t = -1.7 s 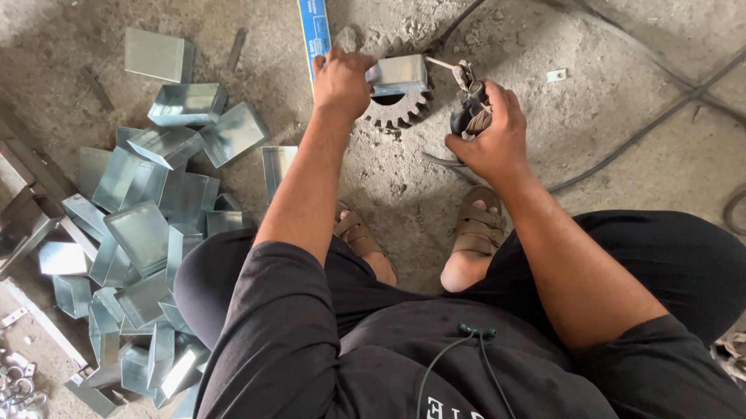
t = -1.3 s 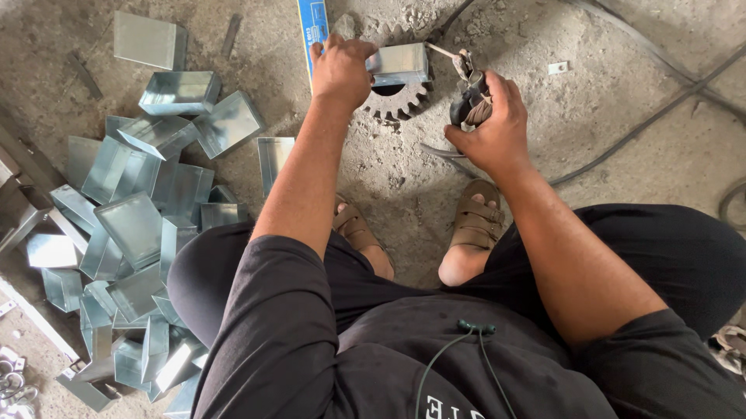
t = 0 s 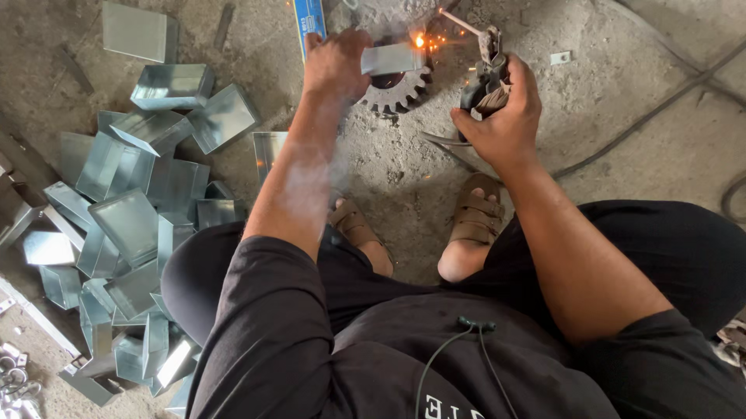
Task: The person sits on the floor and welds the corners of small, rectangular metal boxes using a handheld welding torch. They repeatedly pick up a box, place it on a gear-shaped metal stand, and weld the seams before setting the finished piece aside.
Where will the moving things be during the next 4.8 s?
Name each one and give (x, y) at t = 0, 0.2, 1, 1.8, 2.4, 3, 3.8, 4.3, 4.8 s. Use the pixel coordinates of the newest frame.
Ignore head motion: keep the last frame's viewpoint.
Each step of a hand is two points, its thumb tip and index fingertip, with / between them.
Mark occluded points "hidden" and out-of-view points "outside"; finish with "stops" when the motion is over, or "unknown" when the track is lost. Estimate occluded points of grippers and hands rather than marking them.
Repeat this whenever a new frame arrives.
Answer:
welding electrode holder: (488, 79) (492, 77) (491, 81) (476, 96) (475, 97) (482, 95) (481, 89) (476, 90) (499, 79)
small rectangular metal box: (390, 58) (368, 48) (383, 48) (389, 56) (391, 54) stops
left hand: (362, 78)/(365, 52) (372, 88)/(376, 75) (355, 55)/(362, 23) (357, 72)/(365, 38) (360, 70)/(367, 37) (350, 32)/(353, 25) (359, 65)/(368, 33) (360, 61)/(368, 32) (355, 55)/(367, 33)
right hand: (456, 108)/(503, 54) (457, 107)/(502, 55) (459, 108)/(499, 58) (452, 121)/(485, 75) (454, 118)/(479, 87) (462, 120)/(483, 89) (460, 111)/(483, 88) (454, 114)/(476, 84) (470, 96)/(504, 65)

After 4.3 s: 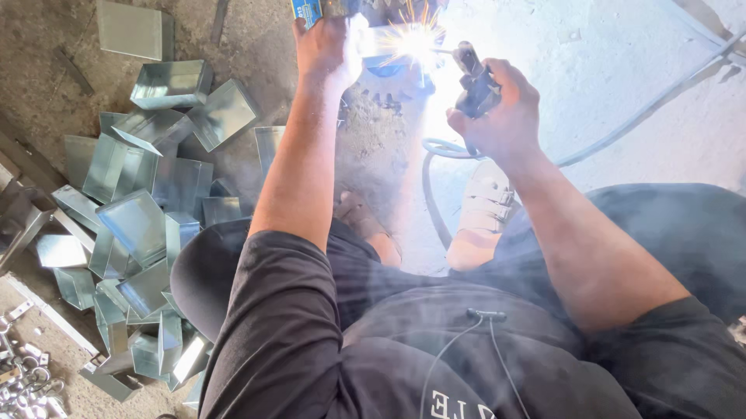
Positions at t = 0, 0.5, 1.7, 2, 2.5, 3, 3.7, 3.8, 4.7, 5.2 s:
welding electrode holder: (476, 84) (499, 71) (502, 70) (485, 78) (473, 88) (470, 90) (471, 88) (479, 80) (494, 77) (487, 76)
small rectangular metal box: (385, 45) (389, 43) (367, 42) (382, 54) (384, 48) (385, 48) hidden hidden (372, 25) (373, 41)
left hand: (356, 56)/(362, 26) (351, 49)/(363, 26) (344, 46)/(332, 15) (366, 77)/(368, 38) (371, 70)/(358, 32) (374, 68)/(359, 29) (345, 32)/(345, 10) (362, 55)/(352, 25) (367, 30)/(357, 3) (340, 41)/(355, 40)
right hand: (454, 110)/(476, 77) (470, 90)/(504, 56) (466, 87)/(501, 60) (456, 100)/(482, 68) (454, 110)/(475, 70) (454, 111)/(471, 77) (463, 109)/(475, 85) (464, 102)/(479, 76) (466, 99)/(492, 64) (462, 99)/(487, 65)

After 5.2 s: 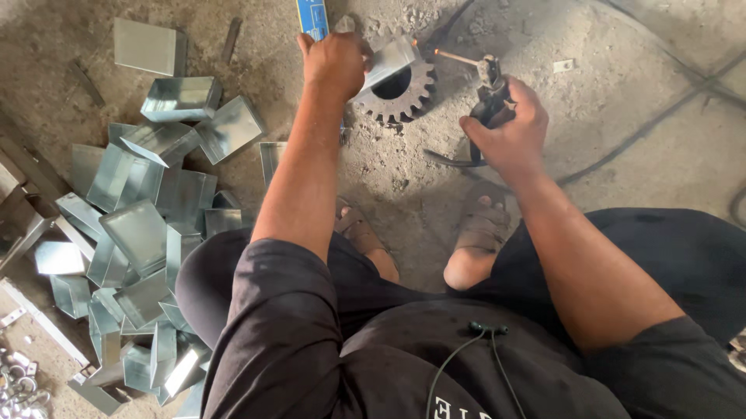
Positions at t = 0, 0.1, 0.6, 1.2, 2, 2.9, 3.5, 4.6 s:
welding electrode holder: (490, 100) (485, 103) (483, 101) (480, 108) (481, 109) (490, 100) (533, 96) (434, 114)
small rectangular metal box: (382, 64) (384, 58) (392, 61) (405, 85) (408, 79) (401, 88) (397, 93) (266, 244)
left hand: (351, 63)/(365, 62) (350, 57)/(366, 53) (359, 73)/(370, 54) (384, 84)/(392, 68) (376, 83)/(390, 65) (378, 79)/(383, 64) (384, 102)/(378, 81) (310, 161)/(291, 162)
right hand: (466, 120)/(490, 90) (461, 122)/(486, 93) (458, 120)/(485, 88) (459, 123)/(486, 90) (468, 127)/(486, 98) (470, 112)/(492, 83) (557, 65)/(545, 82) (425, 147)/(445, 89)

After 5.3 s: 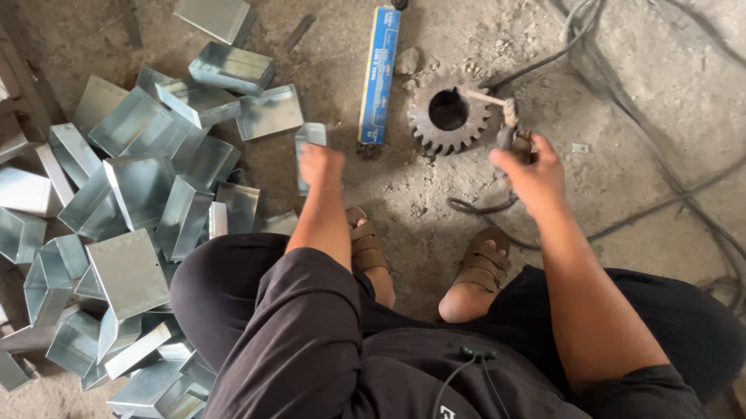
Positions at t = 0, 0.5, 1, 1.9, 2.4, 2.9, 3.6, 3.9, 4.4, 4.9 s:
welding electrode holder: (512, 140) (526, 148) (530, 137) (527, 132) (532, 134) (544, 130) (550, 130) (548, 132) (543, 132) (537, 136)
small rectangular metal box: (310, 154) (436, 91) (463, 87) (464, 75) (466, 76) (469, 77) (444, 91) (446, 91) (464, 84) (466, 76)
left hand: (332, 152)/(313, 149) (404, 106)/(401, 83) (424, 86)/(441, 61) (424, 86)/(432, 61) (420, 73)/(426, 60) (428, 77)/(434, 62) (435, 125)/(436, 119) (415, 79)/(404, 56) (424, 88)/(440, 57) (429, 89)/(431, 60)
right hand: (499, 156)/(519, 141) (525, 139)/(528, 135) (503, 157)/(545, 123) (501, 157)/(541, 114) (504, 160)/(542, 117) (512, 150)/(564, 114) (517, 150)/(568, 117) (517, 153)/(564, 120) (515, 152)/(560, 119) (507, 161)/(554, 124)

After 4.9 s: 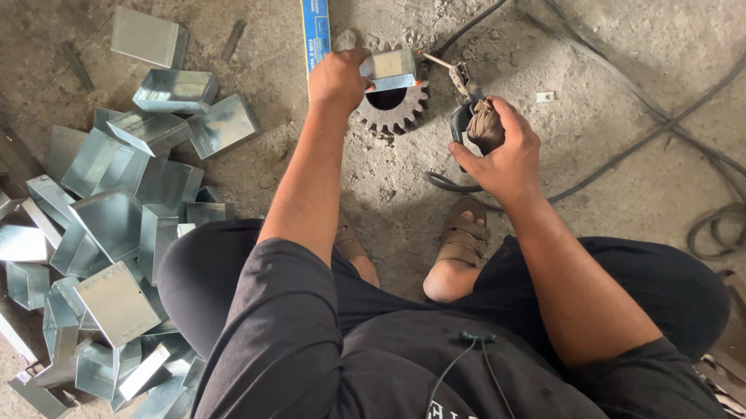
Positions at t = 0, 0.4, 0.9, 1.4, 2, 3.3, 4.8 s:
small rectangular metal box: (388, 70) (385, 69) (386, 69) (384, 72) (368, 70) (391, 86) (401, 77)
left hand: (370, 85)/(366, 54) (362, 83)/(356, 55) (363, 85)/(357, 53) (367, 84)/(360, 41) (363, 77)/(371, 90) (380, 93)/(379, 60) (360, 77)/(371, 69)

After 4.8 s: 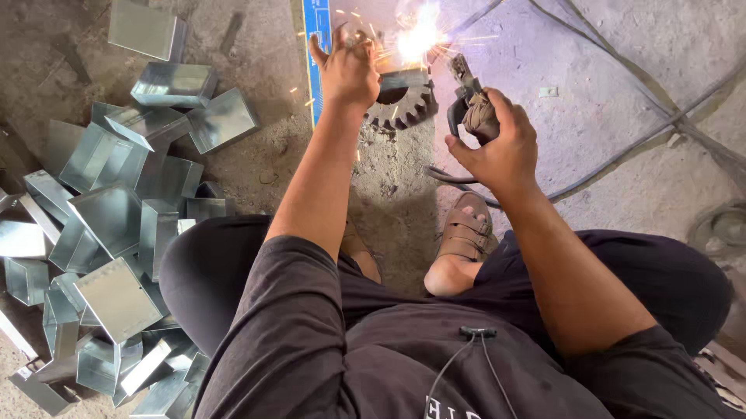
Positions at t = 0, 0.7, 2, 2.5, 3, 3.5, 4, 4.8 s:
welding electrode holder: (474, 107) (477, 105) (479, 108) (486, 100) (491, 98) (490, 104) (487, 107) (477, 127)
small rectangular metal box: (399, 70) (398, 66) hidden (396, 69) (381, 81) (390, 90) (394, 76) (395, 66)
left hand: (358, 70)/(369, 62) (369, 74)/(378, 47) (363, 61)/(367, 56) (362, 69)/(379, 50) (390, 108)/(388, 101) (361, 70)/(362, 63) (371, 87)/(374, 70) (370, 78)/(370, 51)
right hand: (450, 139)/(484, 94) (454, 133)/(493, 88) (455, 135)/(494, 90) (458, 127)/(500, 84) (461, 127)/(504, 84) (462, 128)/(501, 87) (458, 131)/(498, 91) (458, 156)/(490, 110)

